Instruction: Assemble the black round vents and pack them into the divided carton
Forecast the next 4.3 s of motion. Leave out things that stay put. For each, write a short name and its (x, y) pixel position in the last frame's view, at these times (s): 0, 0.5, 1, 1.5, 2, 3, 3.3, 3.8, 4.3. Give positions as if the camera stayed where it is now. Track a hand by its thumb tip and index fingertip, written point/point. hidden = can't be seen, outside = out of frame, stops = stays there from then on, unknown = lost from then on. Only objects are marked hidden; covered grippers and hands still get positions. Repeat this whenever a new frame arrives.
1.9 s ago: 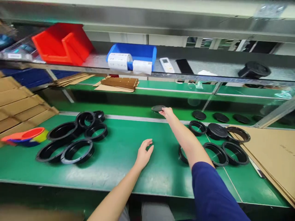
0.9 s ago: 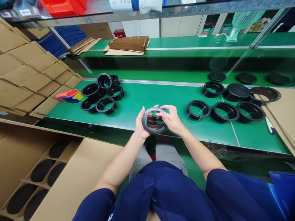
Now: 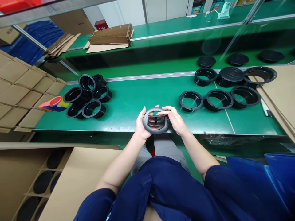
black round louvered vent cover: (155, 120) (157, 120) (157, 121) (157, 123) (162, 119) (163, 98) (163, 98) (142, 115) (113, 137)
black flanged plastic ring: (191, 101) (191, 101) (191, 101) (191, 101) (191, 101) (191, 101) (191, 101) (166, 115) (133, 133)
left hand: (146, 107)/(159, 107) (148, 107)/(161, 107) (148, 108)/(161, 108) (148, 108)/(160, 108) (157, 106)/(166, 108) (141, 111)/(143, 109) (155, 109)/(155, 107) (157, 103)/(158, 103) (135, 149)/(126, 120)
right hand: (170, 113)/(158, 114) (172, 113)/(159, 114) (172, 114)/(160, 115) (172, 115)/(160, 115) (158, 137)/(158, 111) (160, 92)/(162, 78) (181, 84)/(182, 80) unknown

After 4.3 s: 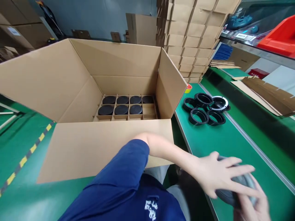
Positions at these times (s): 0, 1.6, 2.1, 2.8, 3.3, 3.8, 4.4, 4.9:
black round louvered vent cover: outside outside outside (249, 185) (231, 192) (243, 206) (252, 217) outside
right hand: (232, 180)/(239, 165) (230, 170)/(233, 165) outside (266, 213)/(250, 201) outside/(243, 192) outside/(265, 215) outside outside

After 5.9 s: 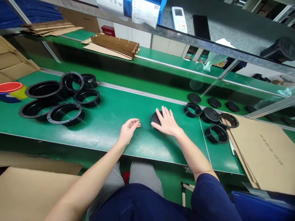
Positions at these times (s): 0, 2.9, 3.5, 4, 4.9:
black round louvered vent cover: (195, 98) hidden (175, 88) (120, 131) (133, 142)

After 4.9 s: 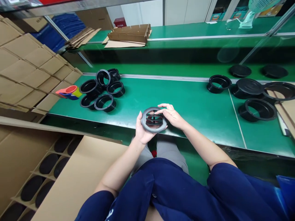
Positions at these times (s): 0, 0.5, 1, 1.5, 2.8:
black round louvered vent cover: (154, 120) (162, 114) stops
left hand: (142, 112)/(154, 112) (151, 105)/(163, 106) stops
right hand: (163, 112)/(155, 115) (170, 108)/(162, 111) (176, 102)/(166, 106) stops

